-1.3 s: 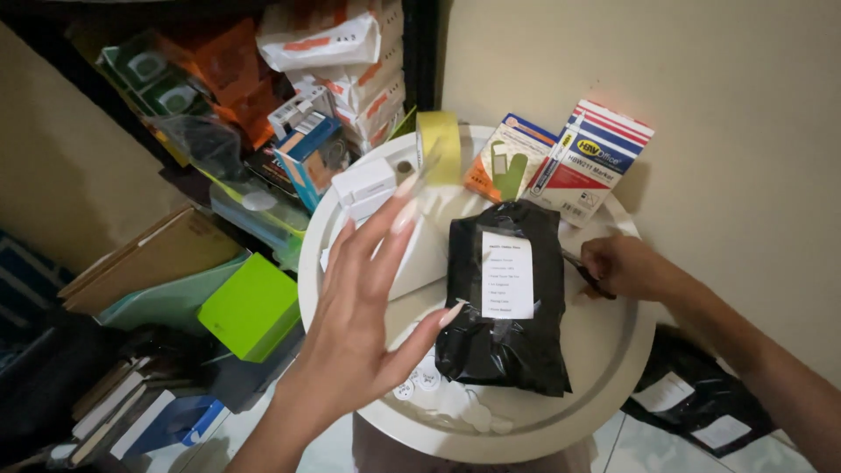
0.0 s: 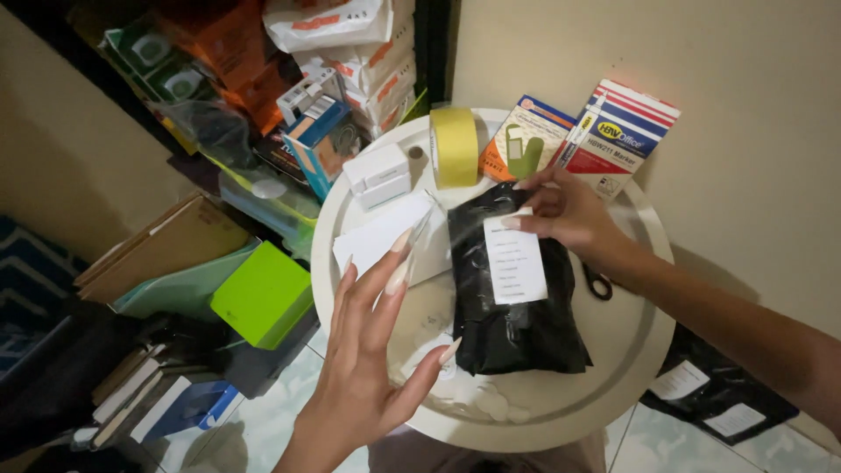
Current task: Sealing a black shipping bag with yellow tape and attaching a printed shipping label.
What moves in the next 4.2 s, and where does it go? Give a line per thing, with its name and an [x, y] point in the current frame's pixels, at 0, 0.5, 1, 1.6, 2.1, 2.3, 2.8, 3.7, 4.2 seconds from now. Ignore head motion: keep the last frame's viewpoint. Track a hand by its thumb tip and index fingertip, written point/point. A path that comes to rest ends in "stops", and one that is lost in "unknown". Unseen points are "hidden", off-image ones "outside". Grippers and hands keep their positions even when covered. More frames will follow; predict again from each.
black shipping bag with white label: [516, 281] [483, 338] [470, 344] [456, 355] [460, 346] [453, 341] [466, 325] [472, 317] [477, 319]
strip of clear tape: [428, 234] [382, 204] [346, 182] [343, 178] [350, 196] [351, 211] [361, 264] [365, 253] [361, 253]
left hand: [445, 348]/[405, 285] [396, 290]/[304, 258] [425, 253]/[336, 187] [426, 240]/[352, 175] [420, 262]/[330, 192] [403, 258]/[323, 196] [391, 285]/[309, 232] [387, 271]/[314, 218] [378, 275]/[305, 223]
right hand: [514, 225]/[523, 193] [480, 291]/[469, 263] [450, 277]/[446, 226] [450, 278]/[432, 257] [452, 297]/[442, 279] [445, 297]/[440, 258] [452, 273]/[449, 214] [443, 323]/[415, 298] [455, 299]/[431, 268]

